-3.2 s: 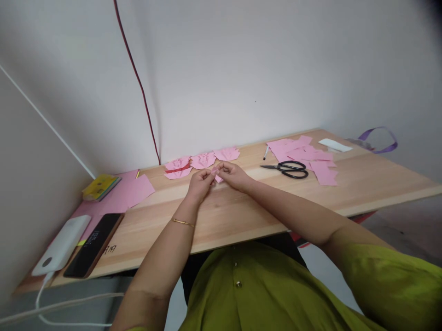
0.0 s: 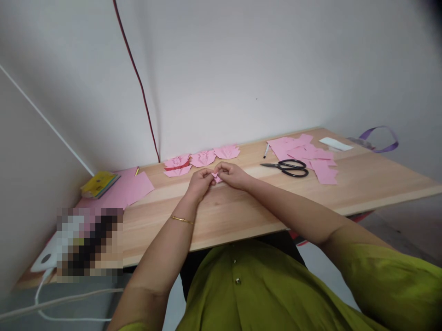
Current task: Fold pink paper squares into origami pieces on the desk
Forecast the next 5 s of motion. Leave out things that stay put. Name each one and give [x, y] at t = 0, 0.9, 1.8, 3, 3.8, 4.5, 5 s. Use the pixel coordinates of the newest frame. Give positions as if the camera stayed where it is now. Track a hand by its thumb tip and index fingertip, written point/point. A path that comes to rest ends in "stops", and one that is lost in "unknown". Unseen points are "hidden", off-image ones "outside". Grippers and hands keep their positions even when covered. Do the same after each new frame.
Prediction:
small folded pink paper: [216, 177] [217, 176] [217, 174] [219, 177] [216, 176] [212, 173] [208, 167]
left hand: [216, 175]/[216, 175] [215, 175]/[216, 175] [214, 172]/[214, 175] [217, 172]/[215, 175] [215, 172]/[212, 176] [211, 168]/[211, 172] [203, 164]/[205, 170]
right hand: [220, 176]/[215, 174] [220, 175]/[217, 174] [219, 172]/[216, 171] [218, 171]/[221, 173] [215, 170]/[217, 174] [212, 167]/[214, 171] [210, 158]/[210, 165]

